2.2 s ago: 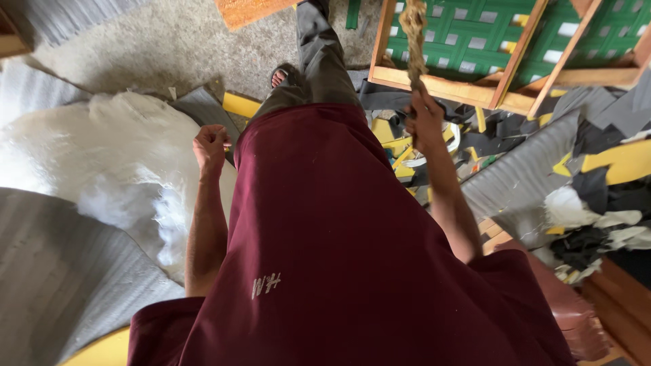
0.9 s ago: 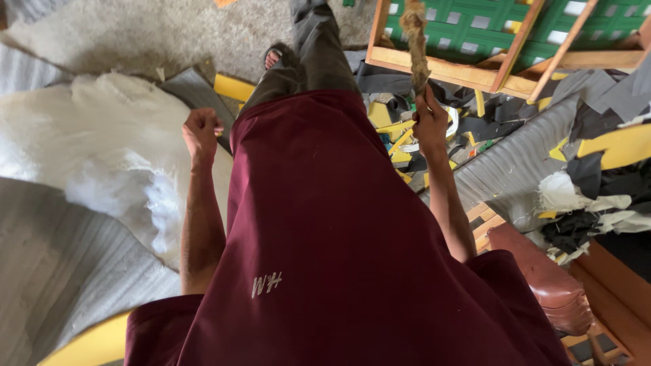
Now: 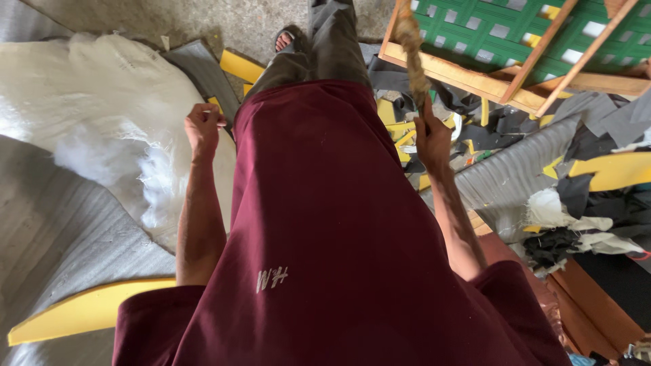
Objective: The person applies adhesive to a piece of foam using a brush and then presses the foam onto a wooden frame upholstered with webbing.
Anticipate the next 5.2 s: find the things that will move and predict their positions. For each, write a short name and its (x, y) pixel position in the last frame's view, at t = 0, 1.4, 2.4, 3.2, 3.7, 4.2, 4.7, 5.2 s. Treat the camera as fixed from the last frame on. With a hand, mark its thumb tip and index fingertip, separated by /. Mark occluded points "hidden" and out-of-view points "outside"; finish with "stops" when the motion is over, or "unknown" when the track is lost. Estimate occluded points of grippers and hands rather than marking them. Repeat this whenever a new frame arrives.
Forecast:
glue-crusted long wooden brush: (409, 35) outside outside outside outside outside outside outside
left hand: (217, 106)/(217, 107) (233, 74)/(234, 74) (270, 17)/(272, 15) (285, 50)/(285, 51) (277, 35)/(278, 36) (274, 17)/(273, 18) (272, 30)/(273, 30) (275, 27)/(275, 28)
right hand: (418, 116)/(426, 94) (454, 58)/(438, 28) outside outside outside outside outside (637, 1)/outside

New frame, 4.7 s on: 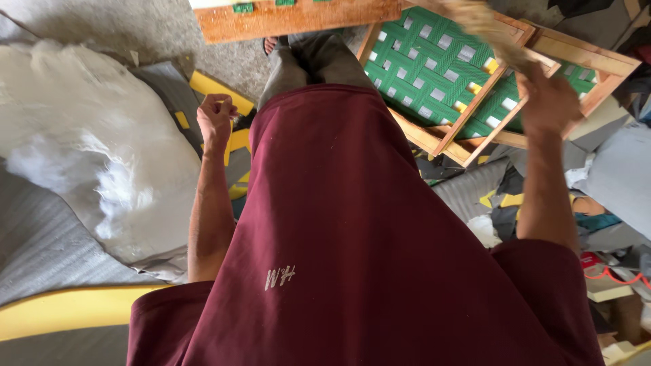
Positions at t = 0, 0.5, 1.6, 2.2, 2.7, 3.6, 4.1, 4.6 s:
glue-crusted long wooden brush: (473, 18) (460, 52) (441, 62) (426, 39) (406, 35) (403, 70) (332, 82) (377, 68)
left hand: (228, 98)/(229, 97) (232, 94)/(232, 94) (237, 87)/(238, 88) (225, 112)/(227, 112) (232, 119)/(235, 120) (242, 123)/(238, 119) (245, 130)/(240, 129) (267, 136)/(263, 135)
right hand: (528, 82)/(533, 67) (500, 121)/(508, 109) (470, 122)/(482, 112) (490, 95)/(494, 77) (462, 93)/(470, 76) (432, 141)/(444, 132) (395, 116)/(403, 103) (436, 104)/(441, 91)

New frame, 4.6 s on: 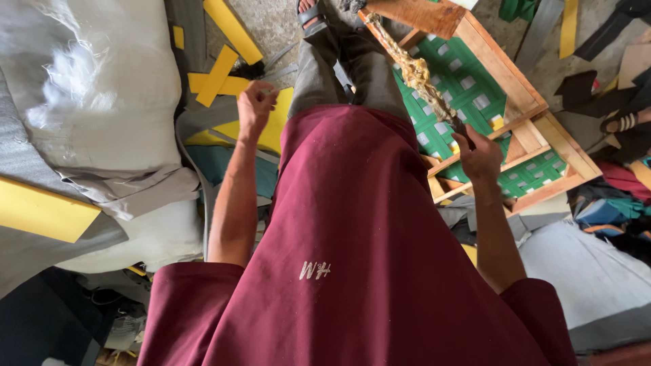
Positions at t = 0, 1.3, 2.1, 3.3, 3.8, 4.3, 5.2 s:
glue-crusted long wooden brush: (414, 73) outside outside outside outside outside hidden
left hand: (275, 90)/(272, 88) (110, 84)/(122, 100) outside outside unknown
right hand: (453, 133)/(463, 123) (315, 94)/(317, 106) outside outside unknown

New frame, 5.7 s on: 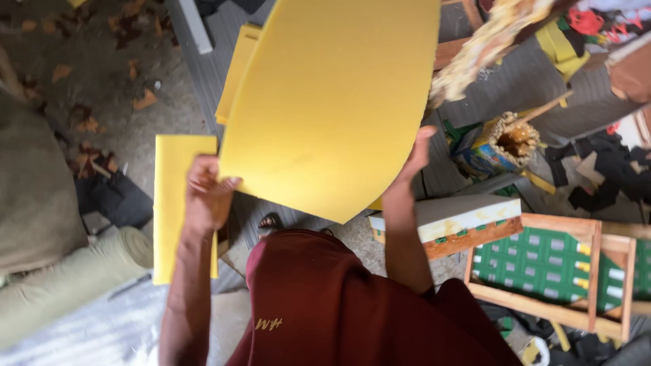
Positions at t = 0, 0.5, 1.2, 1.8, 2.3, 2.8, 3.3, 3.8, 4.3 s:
glue-crusted long wooden brush: (498, 30) (528, 92) (479, 86) (477, 101) (485, 142) (593, 96) outside (576, 152) (544, 179)
large curved yellow foam sheet: (331, 107) (339, 96) (343, 122) (286, 118) (354, 134) (380, 152) (379, 138) (300, 300) (303, 297)
left hand: (235, 176)/(220, 162) (249, 127)/(214, 79) (328, 138)/(349, 120) (277, 114)/(285, 86) (293, 152)/(314, 129) (281, 195)/(308, 157) (223, 59)/(230, 62) (346, 126)/(375, 163) (363, 114)/(368, 126)
right hand: (413, 129)/(392, 128) (394, 136)/(386, 154) (374, 132)/(357, 130) (405, 139)/(413, 121) (529, 85)/(525, 113) (538, 131)/(540, 139) (601, 197)/(590, 194) (462, 206)/(460, 183) (465, 204)/(461, 184)

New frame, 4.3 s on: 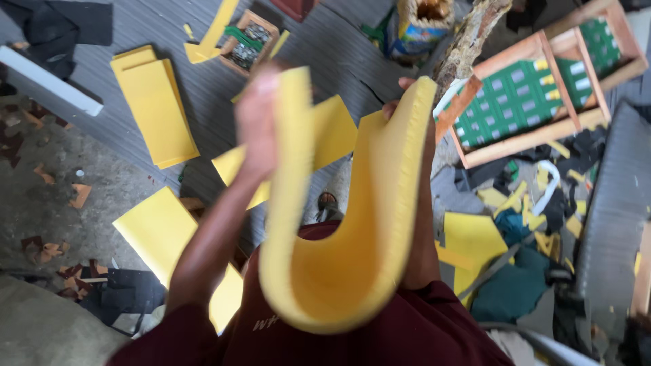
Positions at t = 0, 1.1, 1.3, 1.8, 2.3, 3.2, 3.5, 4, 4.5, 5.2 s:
glue-crusted long wooden brush: (473, 33) (470, 30) (469, 36) (482, 38) (493, 62) (531, 50) (547, 30) (379, 59) (346, 53) (329, 69)
large curved yellow foam sheet: (331, 285) (367, 249) (367, 252) (326, 140) (350, 137) (406, 93) (357, 74) outside outside outside
left hand: (271, 84)/(285, 92) (364, 94)/(402, 87) (361, 115)/(392, 109) (239, 46)/(249, 62) (319, 139)/(296, 85) (414, 178)/(384, 69) (356, 113)/(321, 52) outside outside outside
right hand: (419, 102)/(404, 86) (384, 122)/(394, 92) (376, 121)/(394, 89) (403, 156)/(399, 140) (397, 139)/(418, 126) (436, 160)/(413, 151) (446, 165)/(423, 145) (410, 193)/(420, 169) (386, 187)/(397, 160) (374, 191)/(389, 165)

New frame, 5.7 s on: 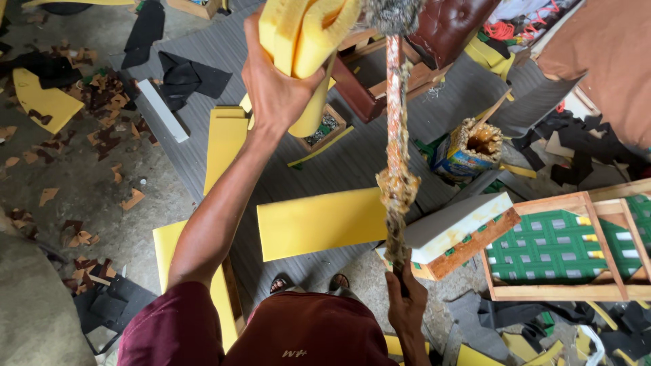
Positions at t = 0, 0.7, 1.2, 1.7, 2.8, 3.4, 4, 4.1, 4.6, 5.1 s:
glue-crusted long wooden brush: (397, 147) (411, 149) (466, 143) (495, 146) (408, 158) (439, 167) (409, 159) (406, 160) (393, 159) (372, 169)
large curved yellow foam sheet: (305, 41) (338, 63) (313, 81) (281, 88) (272, 52) (245, 58) (212, 49) (214, 48) (201, 30) (197, 20)
left hand: (324, 60)/(272, 8) (347, 87)/(321, 39) (320, 98)/(292, 57) (261, 98)/(259, 31) (294, 81)/(258, 28) (290, 92)/(279, 39) (259, 76)/outside (257, 77)/outside (252, 36)/outside (238, 41)/outside
right hand: (389, 273)/(410, 249) (407, 268)/(427, 245) (425, 268)/(429, 252) (460, 269)/(467, 261) (440, 277)/(442, 266) (500, 272)/(509, 260) (472, 273)/(487, 268) (461, 268)/(476, 265) (434, 278)/(445, 265) (422, 278)/(438, 259)

